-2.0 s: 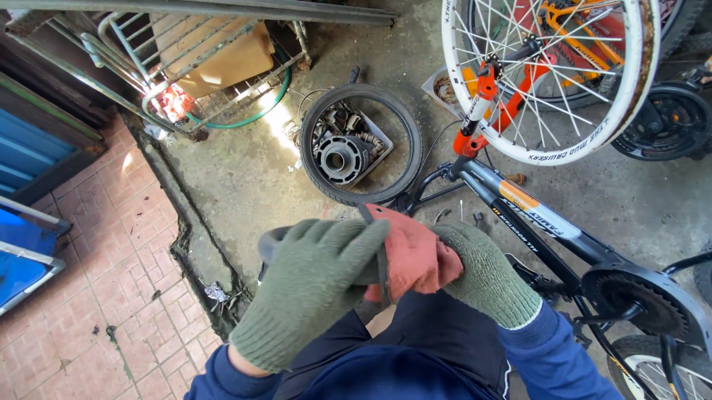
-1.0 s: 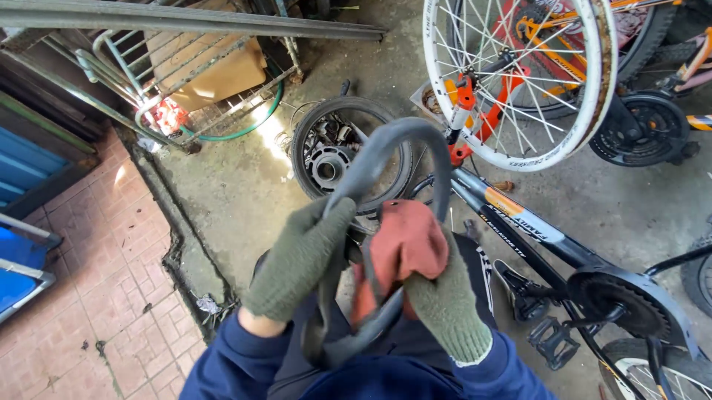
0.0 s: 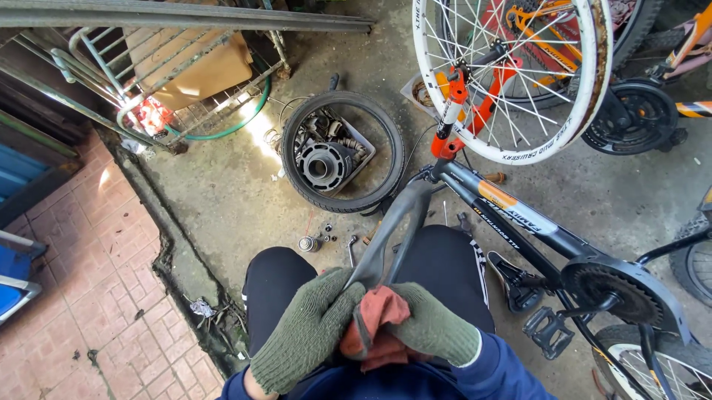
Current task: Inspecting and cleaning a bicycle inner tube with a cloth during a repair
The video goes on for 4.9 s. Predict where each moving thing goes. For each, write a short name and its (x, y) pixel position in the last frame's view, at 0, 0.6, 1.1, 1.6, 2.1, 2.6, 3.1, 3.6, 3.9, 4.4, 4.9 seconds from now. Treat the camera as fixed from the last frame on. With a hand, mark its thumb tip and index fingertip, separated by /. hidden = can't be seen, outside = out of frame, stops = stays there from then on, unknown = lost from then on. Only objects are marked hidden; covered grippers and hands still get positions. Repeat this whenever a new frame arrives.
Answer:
gray rubber inner tube: (387, 231) (364, 226) (357, 199) (339, 225) (383, 240) (392, 241) (368, 240) (385, 242) (386, 247) (374, 247) (363, 245)
red cloth: (378, 320) (388, 264) (387, 290) (381, 266) (388, 304) (390, 324) (387, 336) (399, 290) (386, 333) (399, 279) (433, 274)
left hand: (356, 295)/(363, 286) (361, 279)/(369, 276) (333, 258)/(342, 251) (342, 262)/(348, 252) (363, 298)/(370, 282) (374, 302)/(383, 285) (353, 300)/(359, 292) (370, 295)/(377, 279) (362, 304)/(376, 296) (370, 297)/(380, 288) (346, 297)/(358, 280)
right hand: (385, 323)/(366, 313) (377, 299)/(374, 286) (390, 305)/(405, 305) (379, 299)/(372, 294) (378, 319)/(370, 313) (380, 317)/(373, 302) (401, 323)/(388, 317) (377, 316)/(374, 293) (390, 317)/(378, 305) (379, 318)/(376, 302) (406, 313)/(430, 306)

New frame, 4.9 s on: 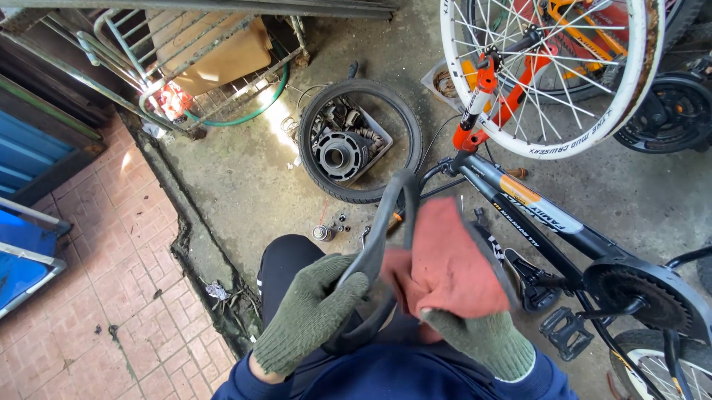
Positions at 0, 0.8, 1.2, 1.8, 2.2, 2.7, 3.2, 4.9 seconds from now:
gray rubber inner tube: (378, 233) (366, 291) (355, 277) (363, 282) (347, 259) (346, 315) (344, 302) (342, 319)
red cloth: (447, 267) (395, 244) (409, 229) (393, 226) (404, 219) (372, 238) (377, 256) (381, 244)
left hand: (360, 285)/(372, 268) (389, 309)/(385, 270) (370, 308)/(345, 227) (350, 327)/(364, 266) (336, 293)/(317, 218) (343, 297)/(324, 211) (367, 317)/(343, 224) (343, 289)/(348, 227)
right hand: (417, 304)/(443, 298) (391, 259)/(381, 221) (390, 251)/(375, 224) (365, 250)/(368, 230) (378, 246)/(378, 232) (365, 267)/(337, 210) (345, 260)/(318, 229) (366, 257)/(354, 208)

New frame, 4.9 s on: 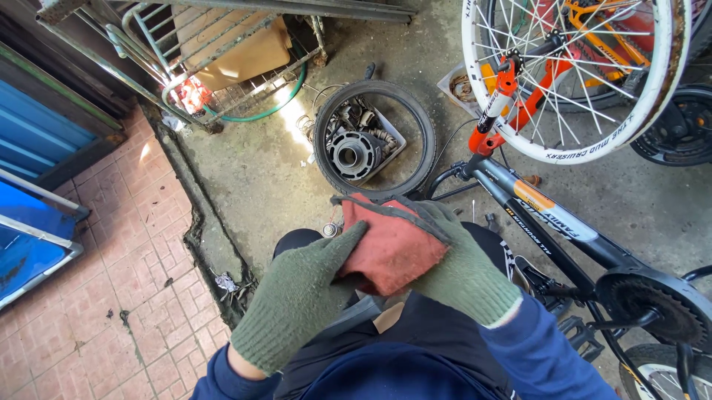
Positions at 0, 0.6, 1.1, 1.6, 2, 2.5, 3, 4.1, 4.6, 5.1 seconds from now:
gray rubber inner tube: (350, 317) (342, 312) (358, 271) (357, 237) (401, 233) (241, 296) (399, 219) (370, 267) (246, 312) (379, 264)
red cloth: (392, 244) (357, 251) (378, 243) (426, 224) (432, 206) (407, 263) (464, 235) (434, 247) (408, 245) (420, 258)
left hand: (353, 287)/(361, 225) (365, 294)/(352, 208) (347, 291)/(360, 221) (298, 295)/(294, 225) (373, 264)/(385, 180) (378, 268)/(425, 212) (312, 259)/(321, 184) (330, 317)/(342, 228) (383, 280)/(392, 206) (413, 252)/(415, 228)
right hand: (376, 257)/(367, 207) (367, 259)/(354, 223) (384, 252)/(381, 224) (438, 220)/(446, 188) (429, 237)/(451, 182) (420, 265)/(414, 222) (491, 217)/(511, 183) (437, 245)/(437, 218) (415, 264)/(409, 221) (420, 263)/(432, 227)

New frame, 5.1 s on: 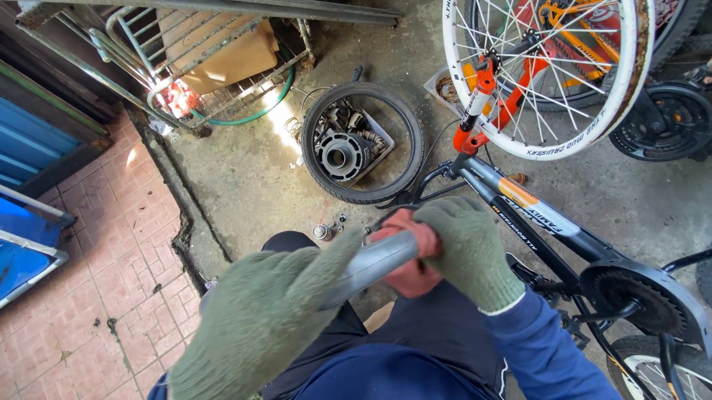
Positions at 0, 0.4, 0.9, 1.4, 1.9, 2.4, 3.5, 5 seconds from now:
gray rubber inner tube: (373, 263) (386, 227) (428, 255) (391, 295) (353, 262) (238, 293) (355, 275) (357, 308)
red cloth: (412, 256) (464, 207) (479, 207) (415, 274) (431, 255) (412, 247) (438, 229) (392, 278)
left hand: (407, 252)/(409, 228) (305, 265)/(294, 185) (374, 273)/(377, 185) (398, 303)/(429, 229) (315, 289)/(320, 218) (391, 283)/(389, 209) (301, 310)/(270, 240) (418, 303)/(428, 272)
right hand: (411, 260)/(423, 225) (475, 224)/(486, 184) (466, 230)/(507, 201) (414, 275)/(414, 237) (433, 250)/(435, 219) (413, 265)/(415, 222) (443, 259)/(451, 203) (394, 305)/(389, 266)

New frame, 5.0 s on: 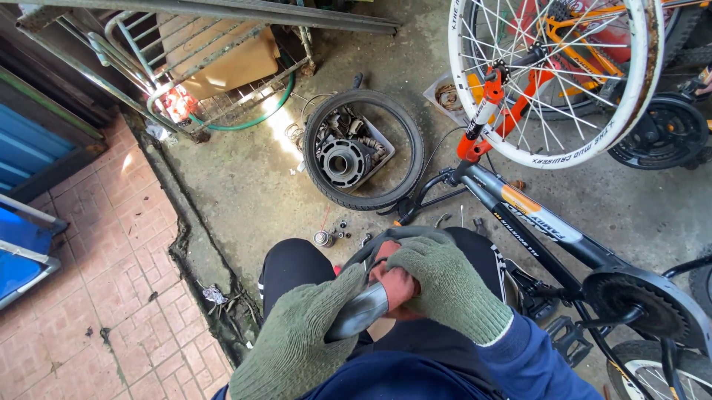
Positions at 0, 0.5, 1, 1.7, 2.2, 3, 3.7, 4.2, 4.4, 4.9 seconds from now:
gray rubber inner tube: (358, 311) (347, 292) (239, 325) (391, 260) (412, 254) (356, 259) (404, 286) (345, 246) (371, 225) (380, 263)
red cloth: (394, 280) (421, 258) (399, 252) (439, 252) (473, 231) (437, 253) (411, 241) (436, 243) (454, 235) (406, 268)
left hand: (418, 306)/(427, 274) (301, 327)/(305, 258) (380, 304)/(374, 278) (340, 296)/(348, 263) (343, 272)/(337, 207) (298, 304)/(288, 231) (389, 308)/(410, 228) (262, 296)/(250, 250) (273, 285)/(255, 234) (374, 287)/(390, 233)
right hand: (396, 307)/(391, 268) (423, 281)/(423, 246) (415, 284)/(403, 243) (451, 233)/(456, 216) (494, 243)/(515, 204) (450, 240)/(452, 210) (418, 272)/(418, 237) (453, 234)/(458, 202) (462, 228)/(484, 183) (405, 250)/(395, 224)

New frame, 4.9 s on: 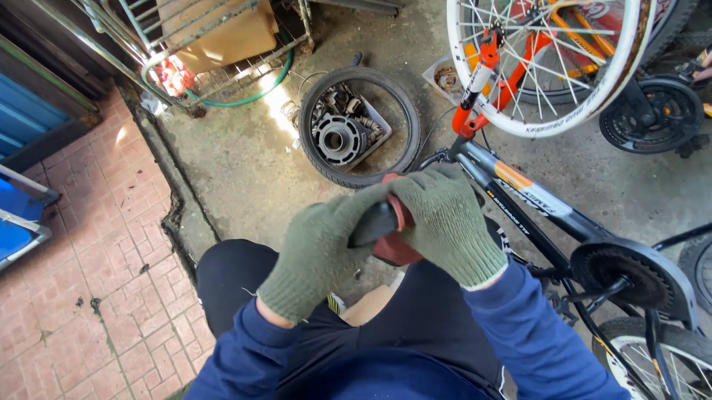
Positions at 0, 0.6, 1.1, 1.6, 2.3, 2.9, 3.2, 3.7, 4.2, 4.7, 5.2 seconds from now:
gray rubber inner tube: (373, 224) (363, 212) (341, 195) (299, 160) (320, 193) (318, 220) (322, 223) (323, 222) (329, 214) (337, 175) (286, 158)
red cloth: (398, 231) (407, 243) (385, 224) (328, 198) (354, 232) (343, 219) (347, 226) (349, 227) (358, 218) (366, 193) (358, 174)
left hand: (366, 247)/(383, 191) (323, 242)/(322, 201) (314, 223)/(310, 176) (282, 181)/(275, 138) (285, 205)/(296, 173) (331, 234)/(317, 210) (329, 232)/(321, 222) (319, 217)/(299, 216) (305, 170)/(274, 174) (346, 189)/(333, 133) (255, 184)/(250, 128)
right hand: (398, 215)/(388, 187) (412, 212)/(421, 188) (386, 195)/(386, 165) (334, 181)/(329, 146) (346, 207)/(334, 180) (337, 212)/(349, 230) (340, 218)/(352, 231) (345, 224)/(358, 227) (342, 212)/(353, 206) (354, 183)/(356, 168) (347, 160)/(351, 148)

